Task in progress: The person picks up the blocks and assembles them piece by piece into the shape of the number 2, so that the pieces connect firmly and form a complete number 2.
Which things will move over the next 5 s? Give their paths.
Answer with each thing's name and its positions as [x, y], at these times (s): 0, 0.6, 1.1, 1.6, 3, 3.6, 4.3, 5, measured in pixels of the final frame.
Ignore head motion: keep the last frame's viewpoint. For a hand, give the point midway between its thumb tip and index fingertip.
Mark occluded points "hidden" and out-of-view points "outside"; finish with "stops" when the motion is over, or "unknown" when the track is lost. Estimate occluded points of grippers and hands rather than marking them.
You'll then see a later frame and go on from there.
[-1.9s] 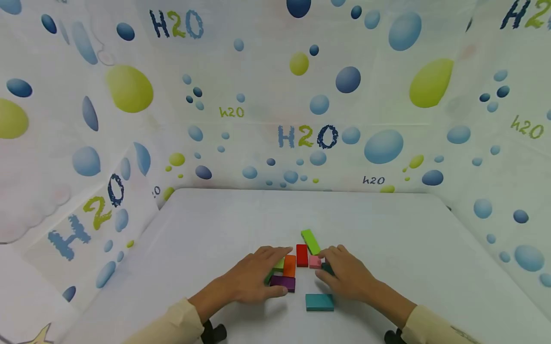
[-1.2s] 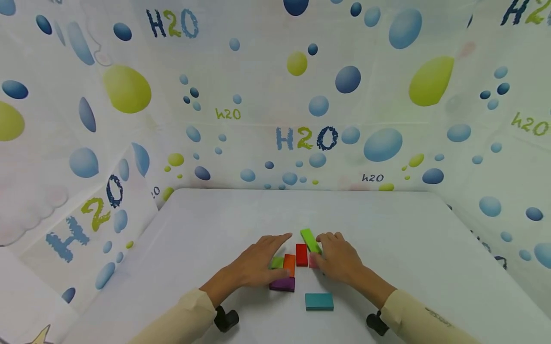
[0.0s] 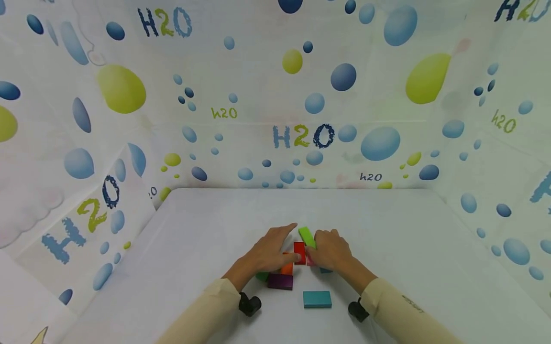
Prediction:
long lime green block: [307, 238] [306, 237] [306, 237] [305, 238] [298, 250] [297, 254] [294, 263] [287, 278]
right hand: [305, 247] [305, 248] [306, 247] [305, 247] [299, 258] [299, 262] [294, 269] [286, 281]

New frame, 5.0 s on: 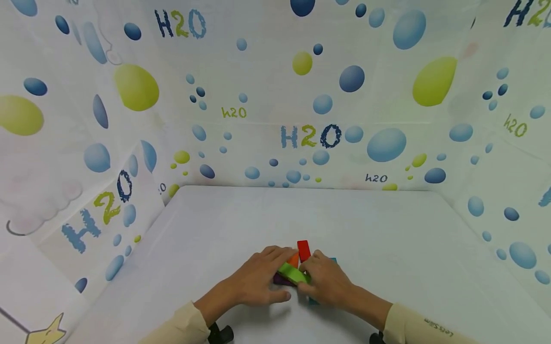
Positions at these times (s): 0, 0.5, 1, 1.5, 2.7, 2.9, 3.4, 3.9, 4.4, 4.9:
long lime green block: [294, 274] [290, 280] [287, 284] [288, 287] [287, 295] stops
left hand: [289, 271] [283, 273] [279, 274] [280, 274] [277, 281] [277, 282] [278, 276] [280, 270] stops
right hand: [293, 277] [288, 283] [287, 288] [288, 291] [287, 299] [288, 298] [284, 290] [285, 282] stops

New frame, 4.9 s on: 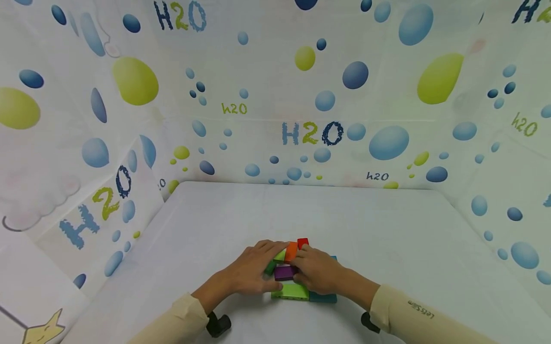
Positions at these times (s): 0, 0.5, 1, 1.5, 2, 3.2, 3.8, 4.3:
left hand: [280, 263] [280, 267] [280, 271] [277, 273] [271, 273] [278, 280] [280, 295] [279, 298]
right hand: [286, 273] [286, 272] [287, 271] [287, 271] [285, 272] [288, 262] [296, 251] [299, 247]

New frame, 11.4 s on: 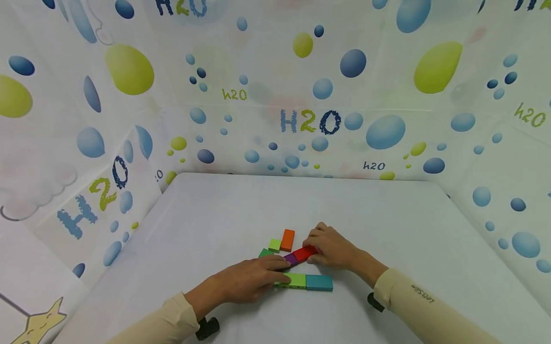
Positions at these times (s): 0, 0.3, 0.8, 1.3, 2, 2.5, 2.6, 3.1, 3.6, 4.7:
right hand: [298, 255] [298, 253] [306, 253] [312, 255] [315, 255] [315, 251] [315, 250] [313, 247] stops

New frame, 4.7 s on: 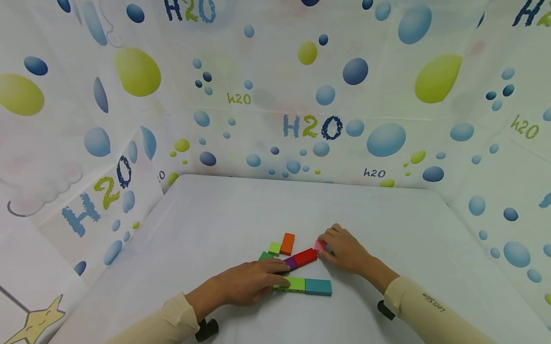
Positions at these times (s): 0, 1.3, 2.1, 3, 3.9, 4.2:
right hand: [311, 248] [311, 247] [312, 249] [313, 248] [328, 256] [331, 258]

